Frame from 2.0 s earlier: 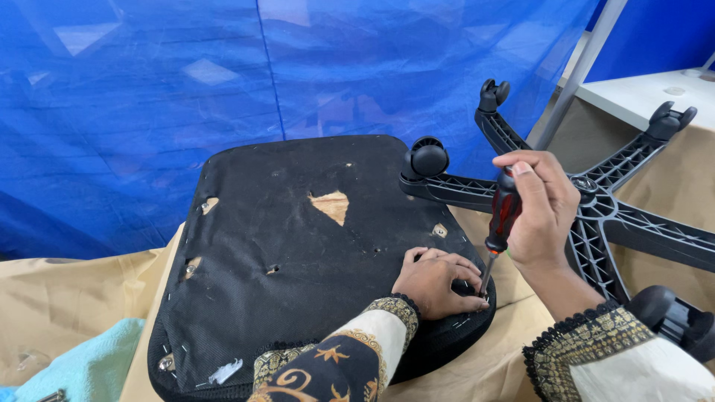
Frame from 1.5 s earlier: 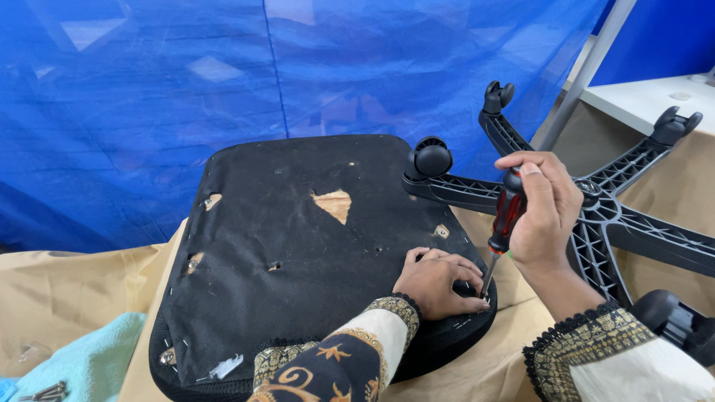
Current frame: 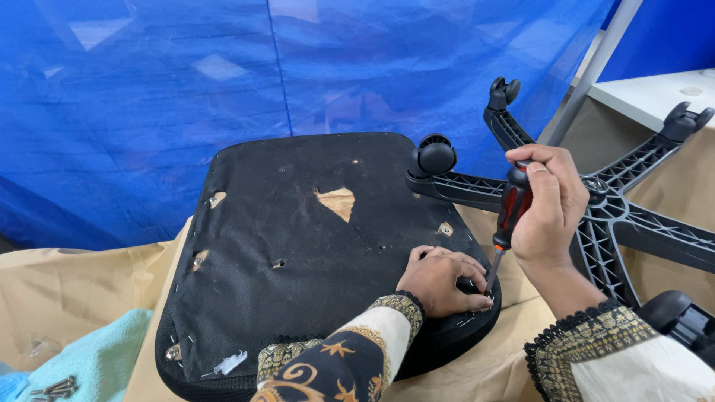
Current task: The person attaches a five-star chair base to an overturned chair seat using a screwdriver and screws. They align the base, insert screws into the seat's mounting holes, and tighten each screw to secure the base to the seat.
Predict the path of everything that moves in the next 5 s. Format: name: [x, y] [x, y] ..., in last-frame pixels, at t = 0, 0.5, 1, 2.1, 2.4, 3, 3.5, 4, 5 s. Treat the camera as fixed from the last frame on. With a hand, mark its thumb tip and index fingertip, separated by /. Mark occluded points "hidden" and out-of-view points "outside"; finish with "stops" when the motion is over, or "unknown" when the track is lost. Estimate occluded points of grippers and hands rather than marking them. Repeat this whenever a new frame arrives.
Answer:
red and black screwdriver: [507, 224] [507, 226] [508, 227] [455, 221] [412, 235] [415, 241] stops
left hand: [488, 309]/[481, 295] [488, 309]/[481, 295] [489, 309]/[476, 297] [456, 238]/[438, 241] [404, 258]/[391, 249] [408, 260]/[394, 254] stops
right hand: [533, 168]/[516, 159] [539, 168]/[513, 157] [536, 170]/[512, 162] [494, 184]/[503, 176] [452, 280]/[465, 264] [473, 292]/[474, 284] [486, 304]/[482, 295] [476, 308]/[481, 294] [482, 306]/[482, 296]

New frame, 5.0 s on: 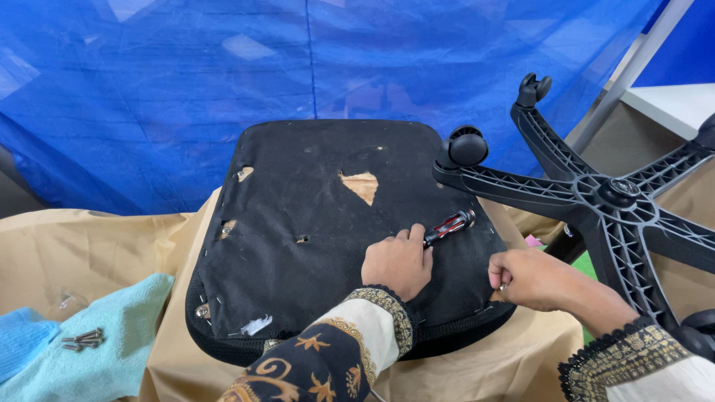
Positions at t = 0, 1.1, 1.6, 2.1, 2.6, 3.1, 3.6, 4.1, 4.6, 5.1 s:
right hand: [496, 299]/[497, 290] [504, 294]/[510, 289] [503, 288]/[498, 286] [510, 293]/[510, 287] [496, 295]/[502, 286] [493, 305]/[503, 292] [498, 294]/[512, 292] [499, 300]/[502, 290] [498, 294]/[510, 283] [488, 294]/[492, 283]

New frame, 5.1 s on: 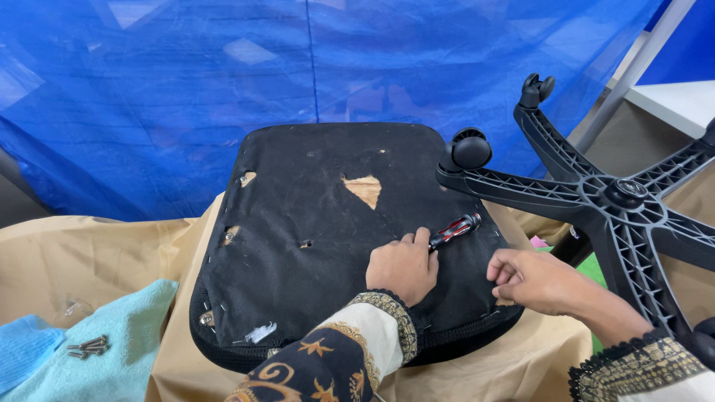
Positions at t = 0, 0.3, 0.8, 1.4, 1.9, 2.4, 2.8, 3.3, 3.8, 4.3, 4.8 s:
right hand: [493, 296]/[497, 285] [505, 293]/[518, 292] [502, 291]/[525, 293] [499, 289]/[522, 294] [503, 290]/[521, 288] [497, 296]/[510, 286] [512, 301]/[508, 294] [515, 296]/[510, 295] [506, 302]/[514, 294] [507, 290]/[516, 290] [507, 293]/[520, 293]

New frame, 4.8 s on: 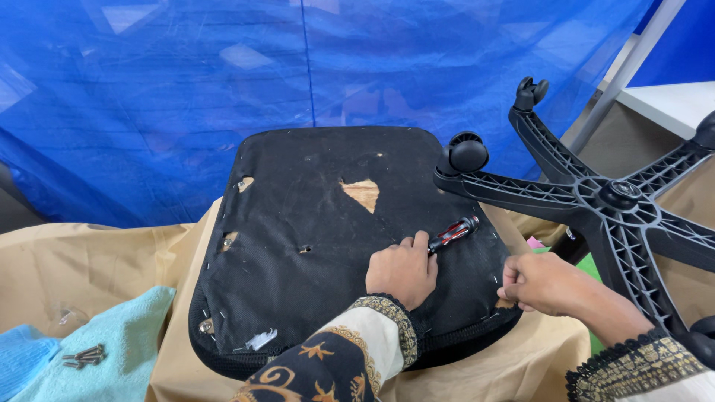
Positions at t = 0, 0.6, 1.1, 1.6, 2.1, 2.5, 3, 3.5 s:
right hand: [505, 295]/[517, 295] [510, 298]/[511, 293] [501, 300]/[510, 292] [503, 297]/[513, 294] [498, 300]/[509, 286] [505, 299]/[501, 294] [505, 293]/[499, 281] [502, 292]/[502, 285]

